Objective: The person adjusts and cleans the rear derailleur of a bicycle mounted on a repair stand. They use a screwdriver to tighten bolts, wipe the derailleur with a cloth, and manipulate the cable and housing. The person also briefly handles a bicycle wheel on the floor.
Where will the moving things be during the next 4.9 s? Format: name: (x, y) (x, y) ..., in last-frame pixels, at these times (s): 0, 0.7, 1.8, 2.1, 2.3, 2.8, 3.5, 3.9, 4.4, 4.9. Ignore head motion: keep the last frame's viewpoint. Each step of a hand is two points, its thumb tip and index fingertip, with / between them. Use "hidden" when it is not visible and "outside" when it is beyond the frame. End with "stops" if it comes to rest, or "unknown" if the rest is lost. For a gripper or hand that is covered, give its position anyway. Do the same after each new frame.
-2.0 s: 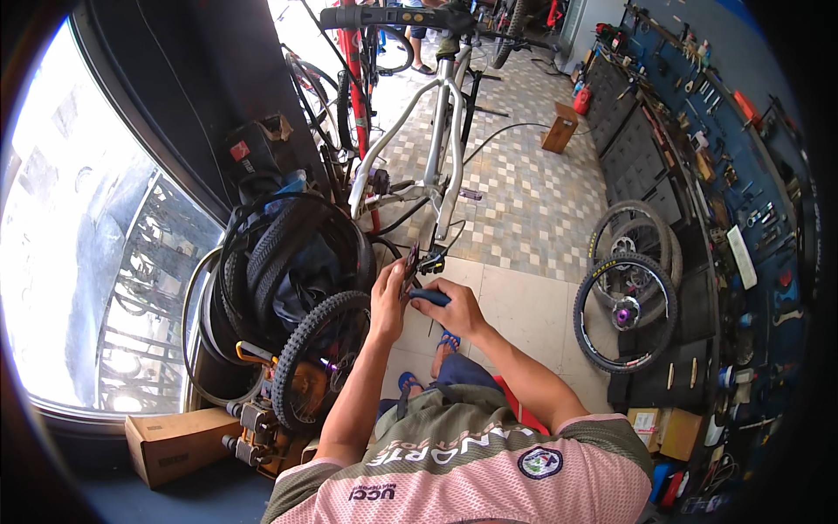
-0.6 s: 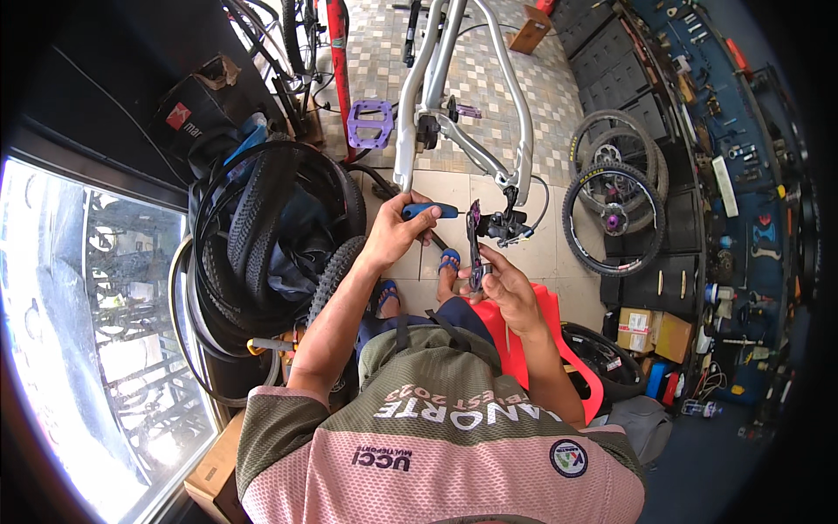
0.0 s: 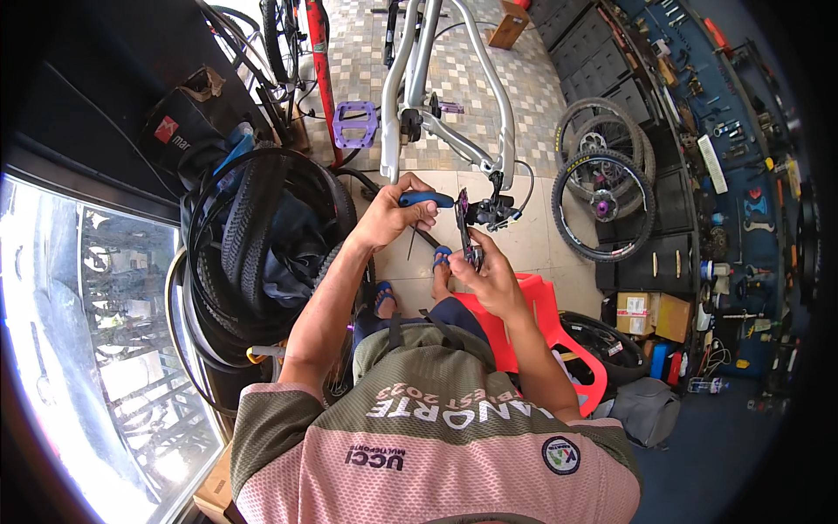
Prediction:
blue-handled hex screwdriver: (426, 199) (425, 202) (527, 175) (543, 171) (612, 166) (700, 186) hidden hidden hidden hidden
dark blue-grey cloth: hidden hidden hidden hidden hidden hidden hidden hidden (735, 185) (566, 188)
black and purple rear derailleur: (481, 217) (482, 217) hidden hidden hidden hidden hidden hidden (414, 276) (414, 276)
left hand: (436, 202)/(430, 199) (428, 186)/(425, 208) (419, 259)/(411, 245) (548, 176)/(541, 174) (613, 167)/(606, 170) (631, 147)/(625, 147) (635, 175)/(627, 176) (622, 180)/(615, 181) (618, 176)/(609, 174) (585, 171)/(579, 158)
right hand: (454, 263)/(466, 230) (457, 256)/(469, 232) (532, 231)/(527, 213) (587, 184)/(587, 163) (615, 174)/(614, 162) (697, 186)/(701, 182) (705, 193)/(706, 197) (712, 181)/(714, 183) (723, 161)/(719, 156) (600, 163)/(586, 150)

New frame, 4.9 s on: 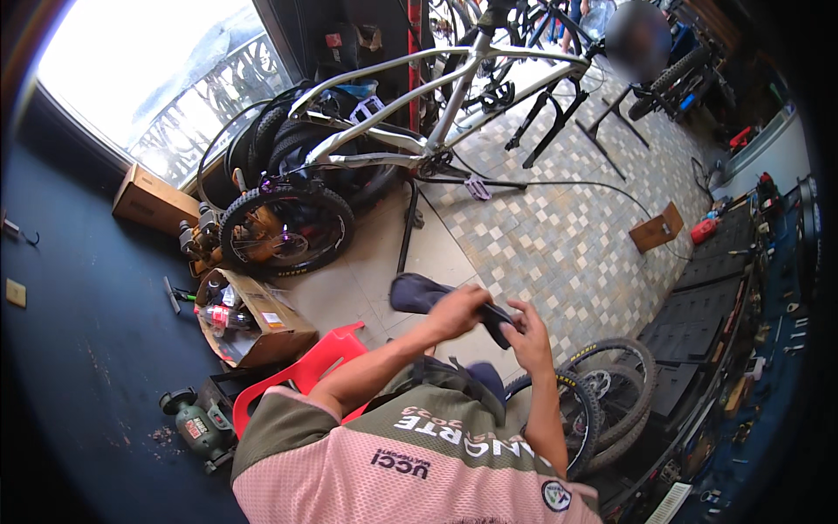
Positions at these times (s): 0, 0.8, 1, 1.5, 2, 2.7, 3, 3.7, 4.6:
dark blue-grey cloth: (439, 300) (472, 184) (473, 170) (450, 179) (451, 171) (470, 178) (429, 159) (348, 135) (357, 130)
black and purple rear derailleur: (279, 182) (283, 197) (288, 199) (295, 193) (296, 185) (302, 174) (302, 176) (306, 181) (305, 184)
left hand: (481, 321)/(489, 304) (316, 154)/(305, 153) (329, 157)/(315, 159) (335, 159)/(321, 159) (335, 159)/(321, 159) (340, 166)/(323, 157) (329, 191)/(297, 169) (324, 187)/(307, 180) (329, 192)/(308, 182)
right hand: (500, 330)/(506, 308) (470, 169)/(462, 147) (452, 169)/(433, 152) (448, 169)/(434, 159) (458, 169)/(444, 151) (464, 162)/(447, 148) (423, 153)/(403, 140) (356, 154)/(338, 132) (374, 146)/(342, 130)

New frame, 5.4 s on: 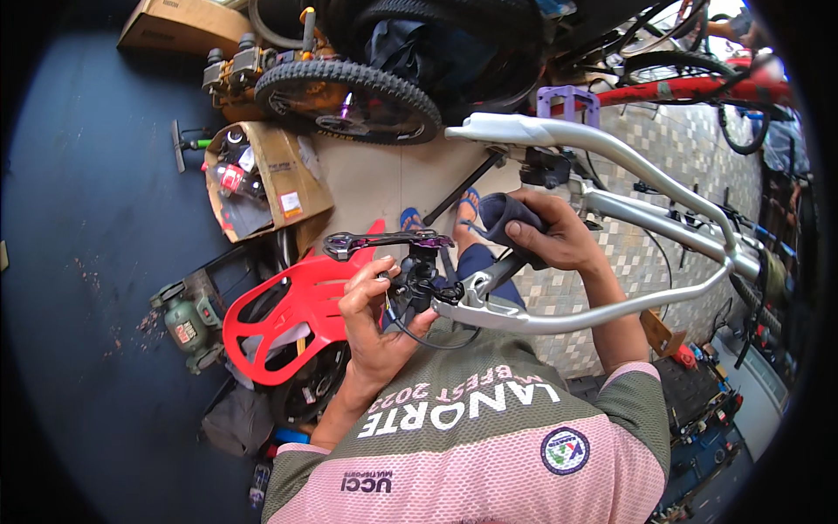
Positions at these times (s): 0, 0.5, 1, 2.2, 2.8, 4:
dark blue-grey cloth: (504, 220) (422, 249) (430, 249) (474, 264) (490, 239) (486, 233)
black and purple rear derailleur: (414, 269) (402, 287) (396, 284) (411, 270) stops
right hand: (504, 233)/(497, 217) (454, 271)/(403, 274) (470, 272)/(419, 277) (503, 291)/(475, 303) (491, 273)/(492, 248) (474, 297)/(459, 290)

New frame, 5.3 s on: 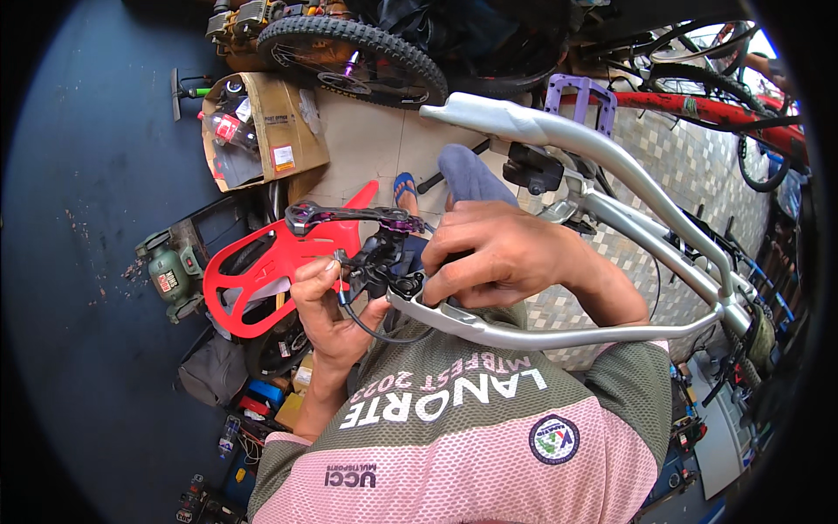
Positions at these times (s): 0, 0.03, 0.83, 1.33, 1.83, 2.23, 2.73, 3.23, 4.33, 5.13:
dark blue-grey cloth: (469, 186) (469, 183) (462, 192) (462, 186) (465, 183) (455, 222) (476, 241) (469, 185) (470, 247) (491, 205)
left hand: (398, 304)/(333, 266) (397, 304)/(333, 266) (399, 305)/(334, 263) (397, 309)/(331, 264) (397, 308)/(333, 270) (389, 310)/(323, 271) (389, 312)/(322, 272) (383, 314)/(317, 272) (387, 310)/(322, 264) (383, 305)/(320, 266)
right hand: (461, 296)/(440, 297) (461, 295)/(441, 295) (456, 288)/(437, 295) (458, 290)/(436, 293) (458, 291)/(438, 283) (460, 265)/(432, 250) (465, 259)/(448, 238) (454, 275)/(426, 275) (461, 317)/(444, 299) (450, 321)/(458, 301)

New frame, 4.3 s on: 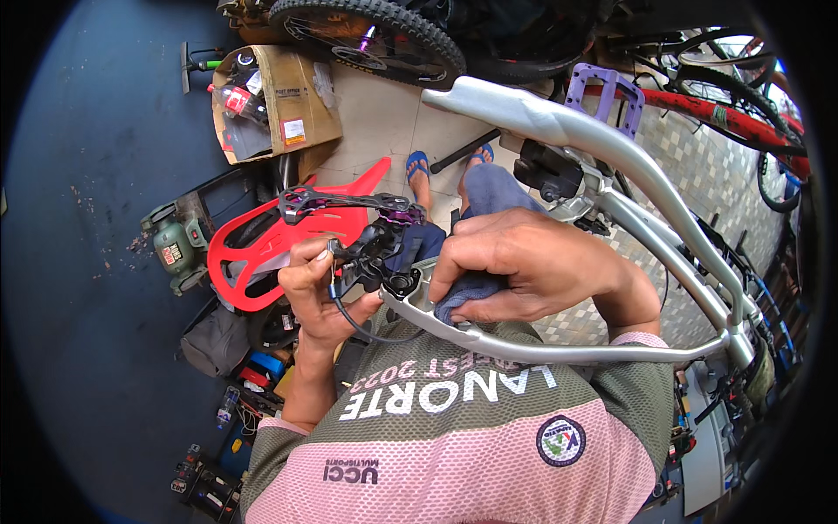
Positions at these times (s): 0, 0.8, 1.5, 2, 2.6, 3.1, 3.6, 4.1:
dark blue-grey cloth: (482, 249) (508, 205) (463, 256) (458, 181) (383, 268) (429, 166) (489, 190) (482, 219)
black and purple rear derailleur: (373, 246) (368, 248) (361, 246) (364, 248) (336, 252) (335, 253) (351, 283) (374, 253)
left hand: (389, 305)/(323, 253) (385, 299)/(321, 256) (382, 300)/(313, 258) (390, 305)/(323, 258) (397, 299)/(332, 254) (406, 282)/(345, 248) (385, 266)/(334, 233) (369, 245)/(349, 207)
right hand: (465, 323)/(449, 303) (454, 326)/(464, 307) (451, 280)/(443, 262) (454, 304)/(432, 294) (385, 278)/(374, 260) (379, 281)/(367, 263) (390, 292)/(364, 277) (468, 210)/(461, 187)

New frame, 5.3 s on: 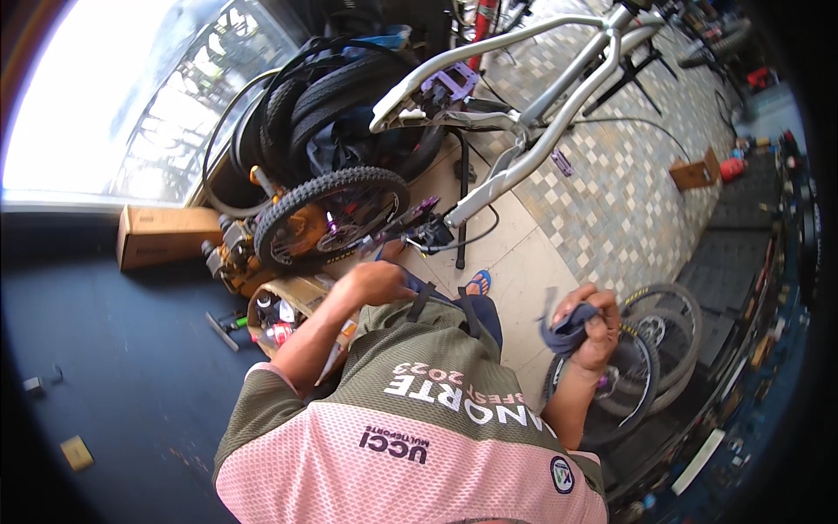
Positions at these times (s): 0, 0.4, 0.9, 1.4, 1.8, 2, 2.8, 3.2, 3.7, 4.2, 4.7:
dark blue-grey cloth: (568, 329) (421, 306) (412, 324) (422, 335) (418, 300) (425, 297) (397, 285) (402, 277) (393, 277) (409, 268) (421, 289)
black and purple rear derailleur: (426, 231) (426, 231) (426, 231) (426, 231) (426, 231) (426, 231) (433, 237) (437, 242) (439, 244) (446, 247) (450, 250)
left hand: (410, 294)/(401, 286) (375, 201)/(378, 196) (372, 307)/(405, 289) (366, 312)/(380, 305) (387, 264)/(400, 271) (393, 256)/(405, 260) (415, 223)/(430, 214) (420, 239)/(435, 231) (427, 241)/(440, 231) (422, 247)/(431, 235) (460, 224)/(464, 221)
right hand: (589, 318)/(583, 309) (451, 307)/(454, 307) (451, 377)/(460, 363) (472, 365)/(474, 373) (463, 342)/(467, 350) (469, 333)/(479, 339) (427, 288)/(428, 288) (430, 274)/(438, 275) (435, 275)/(444, 278) (431, 265)/(440, 270) (409, 279)/(433, 290)

